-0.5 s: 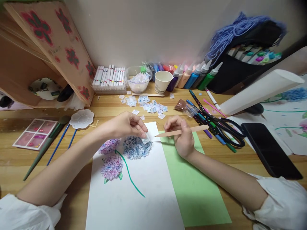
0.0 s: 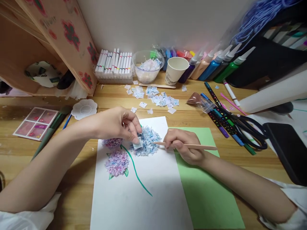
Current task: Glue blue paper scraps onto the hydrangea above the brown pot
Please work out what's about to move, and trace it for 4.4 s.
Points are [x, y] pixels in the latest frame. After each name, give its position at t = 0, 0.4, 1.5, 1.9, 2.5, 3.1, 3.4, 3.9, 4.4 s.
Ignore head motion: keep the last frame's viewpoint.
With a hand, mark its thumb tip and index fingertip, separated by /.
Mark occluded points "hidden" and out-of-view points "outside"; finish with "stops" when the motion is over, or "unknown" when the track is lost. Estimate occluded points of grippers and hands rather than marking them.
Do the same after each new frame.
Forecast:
wooden craft stick tool: [186, 146] [182, 147] [180, 146] [155, 131] [187, 126] [190, 126] [188, 124] [189, 134] [197, 132]
light blue paper scrap: [138, 144] [146, 143] hidden hidden hidden hidden hidden hidden hidden
pale lilac-blue paper scrap: [150, 111] [150, 111] [150, 111] [150, 111] [150, 111] [153, 110] [158, 121] [159, 128] [159, 131]
left hand: [138, 142]/[139, 134] [148, 143]/[148, 136] [153, 126]/[149, 126] [149, 118]/[145, 121] [147, 108]/[144, 109] [154, 109]/[149, 112] [160, 120]/[154, 121] [157, 124]/[155, 127] [156, 127]/[156, 131]
right hand: [174, 141]/[167, 151] [169, 143]/[163, 150] [164, 142]/[164, 149] [140, 131]/[153, 141] [183, 114]/[177, 129] [189, 112]/[180, 128] [181, 114]/[175, 128] [177, 126]/[173, 139] [187, 122]/[178, 135]

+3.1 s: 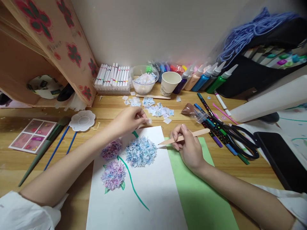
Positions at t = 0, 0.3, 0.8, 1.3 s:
wooden craft stick tool: [184, 137] [182, 136] [183, 146] [190, 144]
pale lilac-blue paper scrap: [149, 121] [154, 133] [155, 139] [155, 141]
left hand: [150, 121]/[146, 123] [155, 132]/[150, 133] [154, 135]/[152, 137] [153, 138]/[153, 142]
right hand: [182, 124]/[175, 139] [175, 126]/[170, 139] [172, 137]/[168, 150] [180, 134]/[173, 147]

